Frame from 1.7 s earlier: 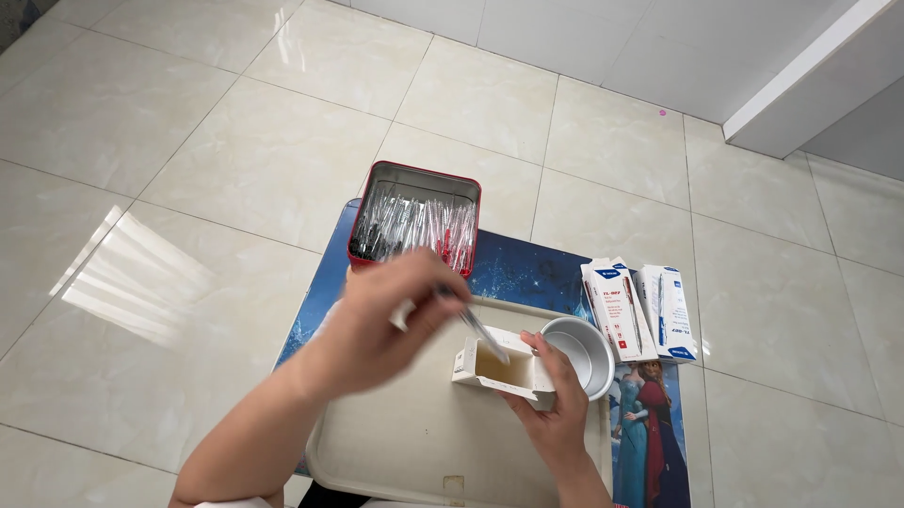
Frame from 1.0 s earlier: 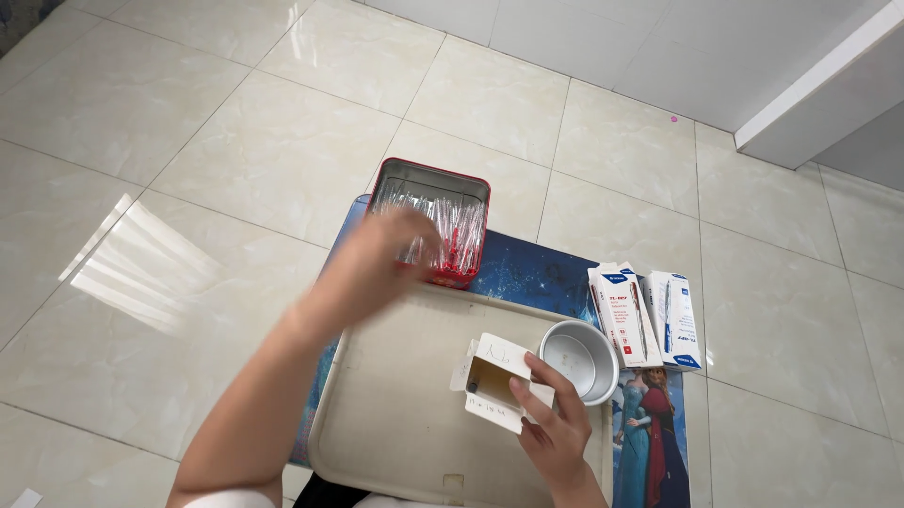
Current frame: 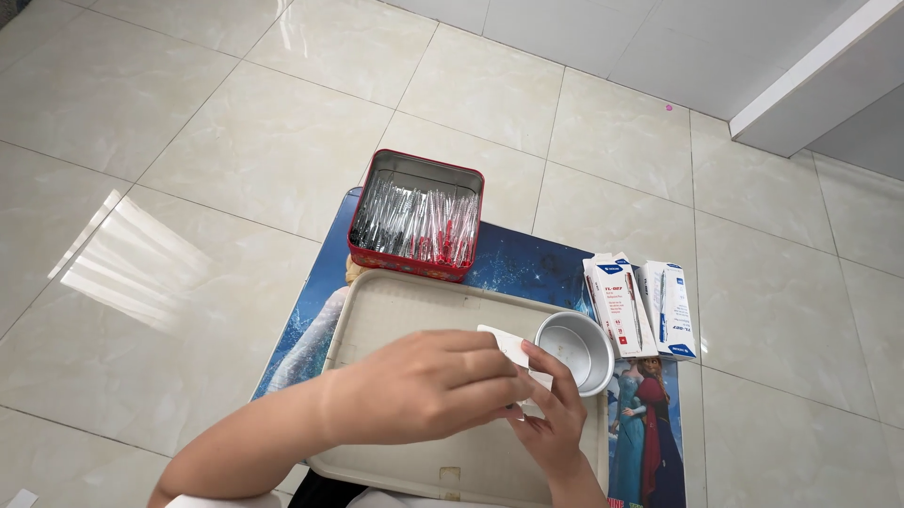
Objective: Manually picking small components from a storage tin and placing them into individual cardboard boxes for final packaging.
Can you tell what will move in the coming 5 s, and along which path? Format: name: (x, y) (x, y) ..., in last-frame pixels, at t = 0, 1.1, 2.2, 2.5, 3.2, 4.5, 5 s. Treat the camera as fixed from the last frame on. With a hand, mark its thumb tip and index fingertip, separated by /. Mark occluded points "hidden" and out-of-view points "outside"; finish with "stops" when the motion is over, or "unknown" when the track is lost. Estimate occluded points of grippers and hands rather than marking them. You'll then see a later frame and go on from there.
small white cardboard box: (520, 367) (502, 373) (510, 308) (498, 303) (498, 298) (495, 304) (501, 306)
left hand: (502, 417)/(522, 391) (371, 227)/(372, 220) (488, 323)/(514, 288) (399, 211)/(394, 205) (386, 226)/(373, 211) (394, 242)/(393, 229) (467, 296)/(458, 285)
right hand: (494, 398)/(512, 373) (495, 396)/(511, 366) (505, 334)/(508, 300) (505, 333)/(507, 296) (503, 328)/(505, 291) (503, 334)/(498, 298) (504, 337)/(499, 299)

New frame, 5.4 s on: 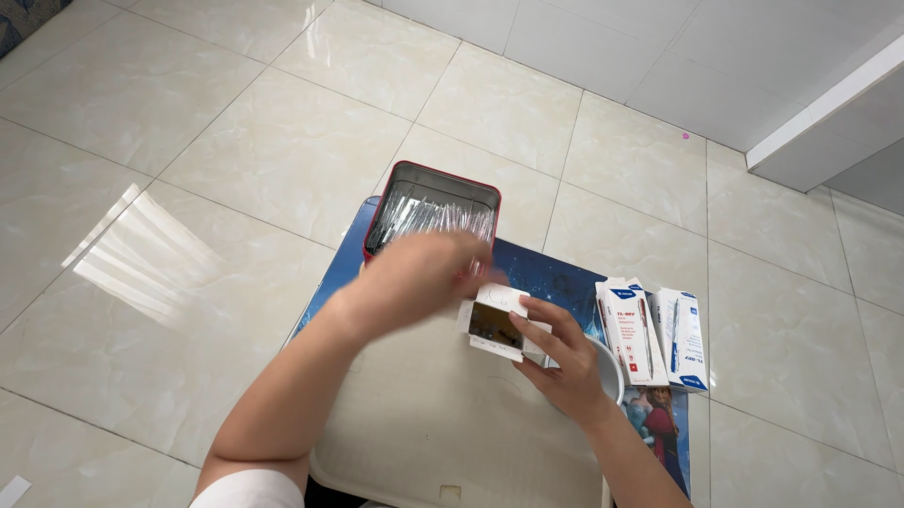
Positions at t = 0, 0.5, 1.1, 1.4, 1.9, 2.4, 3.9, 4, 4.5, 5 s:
left hand: (489, 282)/(472, 266) (391, 249)/(397, 241) (493, 329)/(486, 317) (447, 222)/(446, 222) (399, 251)/(403, 239) (507, 335)/(499, 314) (477, 334)/(473, 311) (473, 324)/(470, 306) (435, 224)/(418, 223) (393, 238)/(395, 234)

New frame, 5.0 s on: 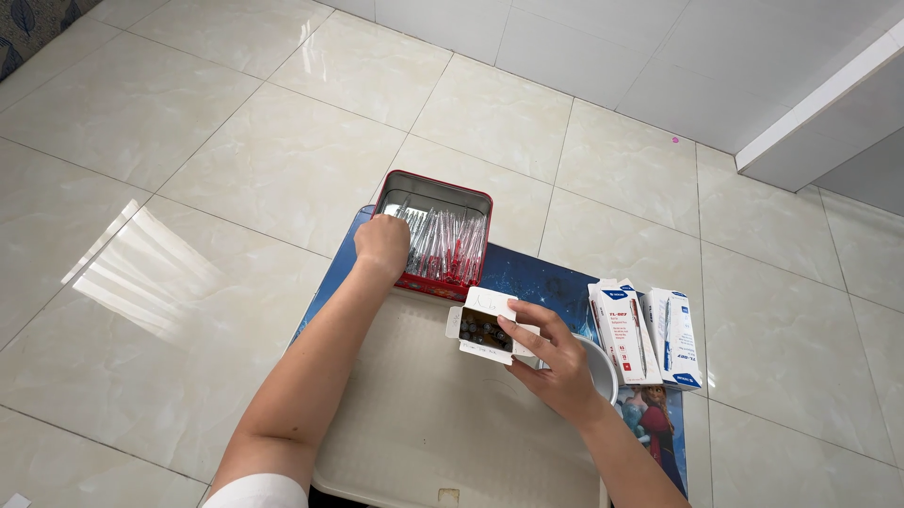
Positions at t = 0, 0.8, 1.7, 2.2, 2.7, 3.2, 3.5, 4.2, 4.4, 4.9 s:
small white cardboard box: (493, 329) (494, 328) (505, 331) (495, 322) (490, 340) (491, 349) (491, 345) stops
left hand: (387, 245)/(390, 241) (398, 217)/(388, 211) (492, 338)/(475, 325) (399, 221)/(382, 226) (379, 247)/(388, 244) (386, 221)/(393, 222) (471, 310)/(467, 296) (392, 230)/(396, 232) (391, 246)/(399, 244) (391, 236)/(397, 234)
right hand: (504, 358)/(499, 322) (501, 356)/(499, 321) (504, 359)/(500, 323) (513, 347)/(528, 311) (506, 375)/(506, 342) (508, 379)/(513, 355) (506, 371)/(512, 342) stops

